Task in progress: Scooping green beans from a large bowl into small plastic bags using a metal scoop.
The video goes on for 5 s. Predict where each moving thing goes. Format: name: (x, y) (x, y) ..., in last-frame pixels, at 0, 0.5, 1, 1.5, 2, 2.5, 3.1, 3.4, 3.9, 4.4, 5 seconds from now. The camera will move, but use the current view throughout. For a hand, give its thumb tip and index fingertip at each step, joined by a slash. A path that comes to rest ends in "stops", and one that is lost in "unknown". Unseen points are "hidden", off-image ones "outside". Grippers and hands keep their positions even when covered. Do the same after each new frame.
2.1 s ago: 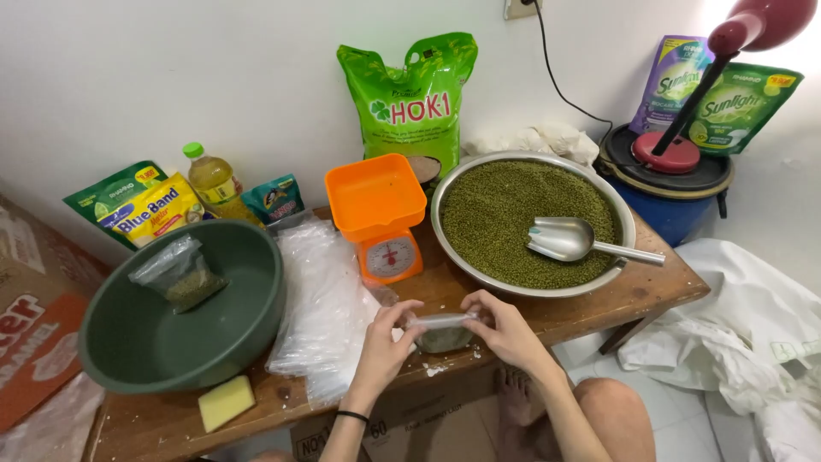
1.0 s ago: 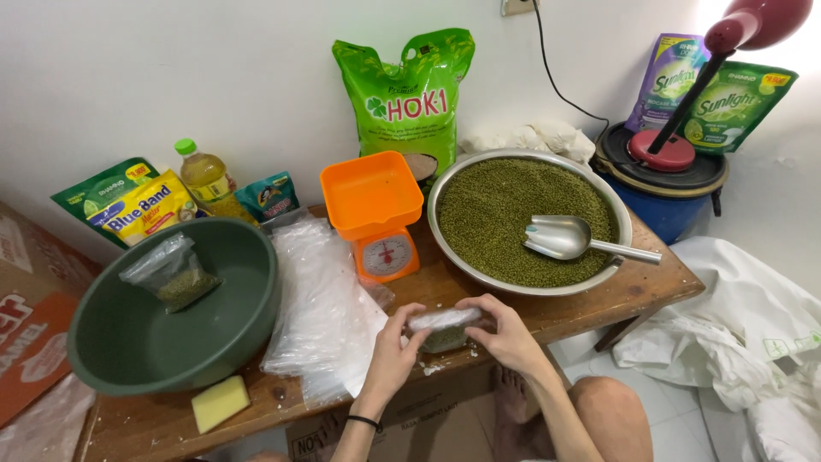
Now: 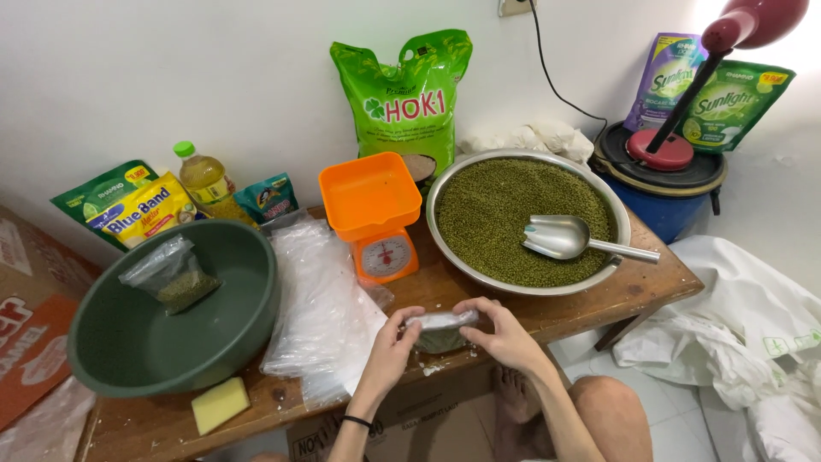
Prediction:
small clear bag of green beans: (440, 332) (442, 333) (444, 334) (443, 337) (442, 334) (441, 336) (441, 337) (444, 338) (444, 341) (444, 338) (401, 305)
left hand: (418, 325)/(426, 313) (408, 321)/(424, 319) (423, 336)/(422, 317) (423, 332)/(424, 329) (422, 329)/(421, 318) (418, 329)/(421, 324) (421, 331)/(420, 321) (423, 332)/(425, 328) (424, 341)/(423, 329) (421, 325)/(425, 321) (376, 283)/(383, 279)
right hand: (464, 333)/(454, 314) (471, 314)/(459, 320) (466, 333)/(455, 316) (462, 328)/(454, 323) (462, 325)/(452, 305) (464, 329)/(460, 315) (462, 337)/(460, 325) (461, 328)/(459, 323) (463, 332)/(463, 332) (468, 325)/(465, 326) (432, 278)/(434, 281)

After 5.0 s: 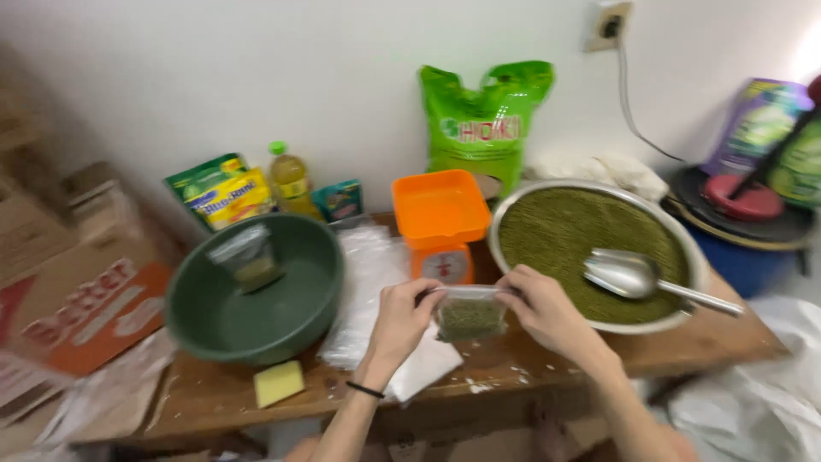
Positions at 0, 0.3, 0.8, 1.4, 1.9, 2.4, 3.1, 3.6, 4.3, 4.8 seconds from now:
small clear bag of green beans: (470, 314) (398, 290) (268, 260) (254, 272) (266, 273) (293, 265) stops
left hand: (443, 292)/(450, 289) (352, 271)/(358, 264) (206, 245)/(214, 240) (210, 264)/(218, 261) (226, 263)/(227, 261) (261, 250)/(261, 248) (267, 244)/(259, 224) (324, 294)/(331, 286) (346, 354)/(344, 345) (373, 356)/(366, 352)
right hand: (497, 295)/(499, 298) (414, 271)/(417, 273) (276, 231)/(280, 229) (257, 246)/(262, 248) (271, 248)/(275, 252) (304, 243)/(304, 244) (299, 233)/(298, 223) (350, 261)/(352, 263) (380, 361)/(397, 342) (410, 352)/(422, 354)

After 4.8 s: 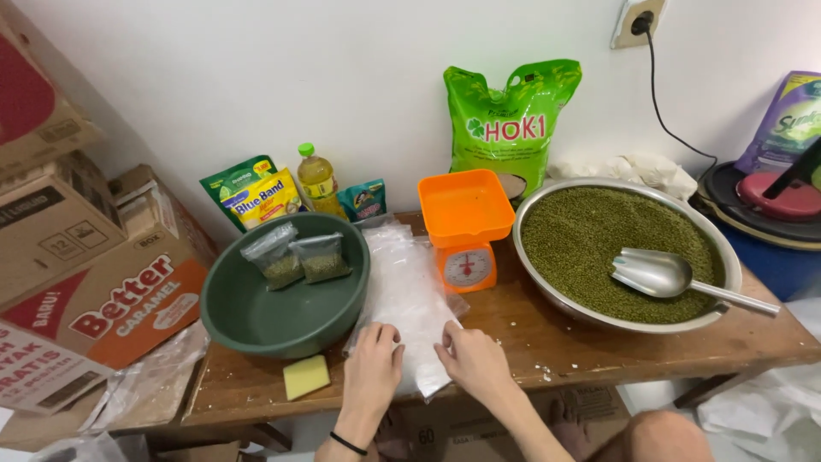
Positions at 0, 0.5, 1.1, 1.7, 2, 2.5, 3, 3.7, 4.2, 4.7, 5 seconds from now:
empty clear plastic bag: (417, 318) (481, 334) (509, 332) (501, 343) (510, 355) (523, 337) (517, 352) (517, 339) (508, 335) (505, 339) (503, 345)
left hand: (401, 349)/(394, 346) (468, 379)/(467, 380) (490, 360)/(495, 355) (484, 355)/(474, 346) (471, 351)/(463, 345) (495, 360)/(498, 370) (482, 351)/(480, 347) (501, 367)/(482, 371) (479, 357)/(478, 353) (486, 361)/(482, 345) (488, 365)/(489, 368)
right hand: (438, 347)/(450, 348) (521, 369)/(535, 373) (542, 358)/(543, 360) (541, 354)/(532, 350) (538, 353)/(534, 364) (545, 339)/(548, 359) (540, 352)/(536, 363) (517, 366)/(524, 360) (533, 372)/(539, 369) (527, 367)/(528, 356) (530, 367)/(534, 364)

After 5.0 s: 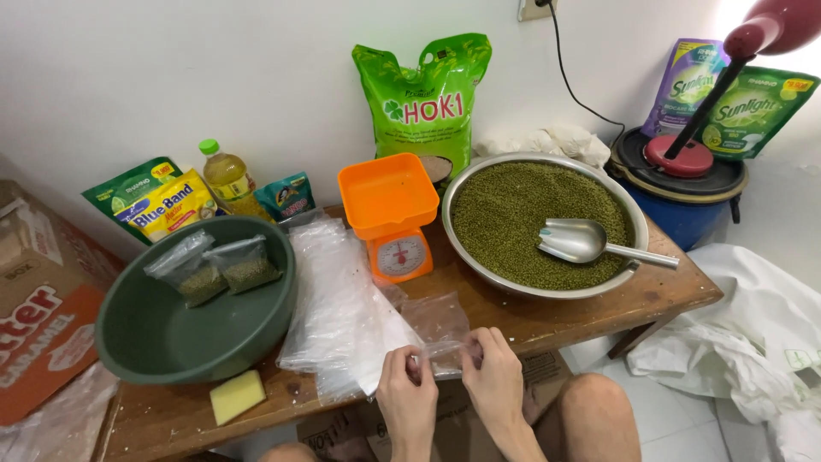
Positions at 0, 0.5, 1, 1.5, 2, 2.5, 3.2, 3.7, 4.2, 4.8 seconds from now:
empty clear plastic bag: (436, 334) (439, 333) (437, 336) (440, 352) (444, 354) (444, 363) (449, 352) (440, 337) (441, 332) (445, 332)
left hand: (422, 356)/(423, 360) (421, 361)/(423, 354) (427, 360)/(430, 349) (422, 365)/(418, 354) (417, 361)/(408, 352) (419, 366)/(412, 358) (438, 372)/(420, 359) (451, 373)/(426, 361) (427, 368)/(407, 359) (421, 366)/(425, 350)
right hand: (464, 352)/(468, 348) (471, 348)/(472, 333) (470, 352)/(462, 338) (466, 353)/(458, 347) (461, 363)/(458, 349) (474, 358)/(475, 347) (463, 384)/(476, 368) (466, 362)/(484, 355) (474, 366)/(480, 370) (479, 360)/(481, 359)

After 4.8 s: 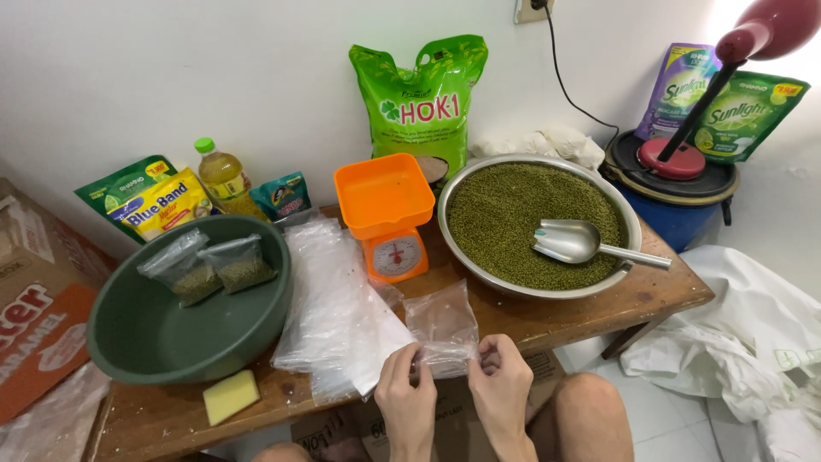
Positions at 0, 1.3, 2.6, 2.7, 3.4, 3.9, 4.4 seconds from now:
empty clear plastic bag: (441, 330) (441, 354) (431, 353) (435, 353) (444, 354) (444, 344) (445, 335)
left hand: (417, 364)/(421, 348) (431, 371)/(422, 353) (431, 389)/(414, 360) (432, 391)/(415, 359) (449, 383)/(432, 364) (431, 385)/(419, 380) (417, 360)/(413, 371)
right hand: (476, 358)/(477, 357) (475, 364)/(471, 357) (457, 373)/(456, 350) (459, 372)/(464, 352) (456, 368)/(470, 359) (462, 364)/(475, 364) (459, 357)/(469, 347)

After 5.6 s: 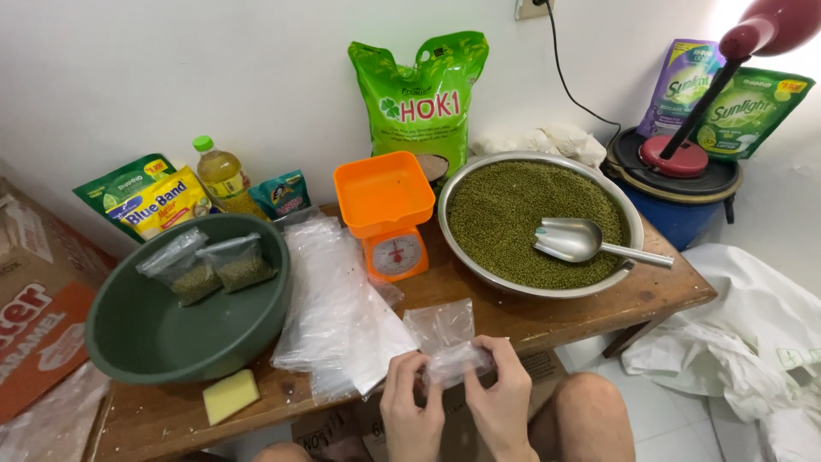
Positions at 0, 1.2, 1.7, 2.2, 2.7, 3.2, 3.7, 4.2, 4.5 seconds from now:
empty clear plastic bag: (444, 343) (444, 347) (447, 348) (469, 314) (510, 249) (518, 242) (514, 247) stops
left hand: (432, 374)/(432, 365) (426, 371)/(417, 356) (434, 355)/(427, 349) (440, 315)/(438, 307) (485, 247)/(491, 225) (509, 231)/(503, 223) (501, 235)/(493, 231) (499, 243)/(513, 230) (502, 238)/(512, 227)
right hand: (472, 365)/(472, 345) (472, 373)/(469, 342) (455, 363)/(467, 329) (491, 328)/(488, 305) (516, 242)/(523, 223) (530, 233)/(530, 232) (533, 235)/(529, 234) (519, 248)/(519, 231) (530, 243)/(512, 225)

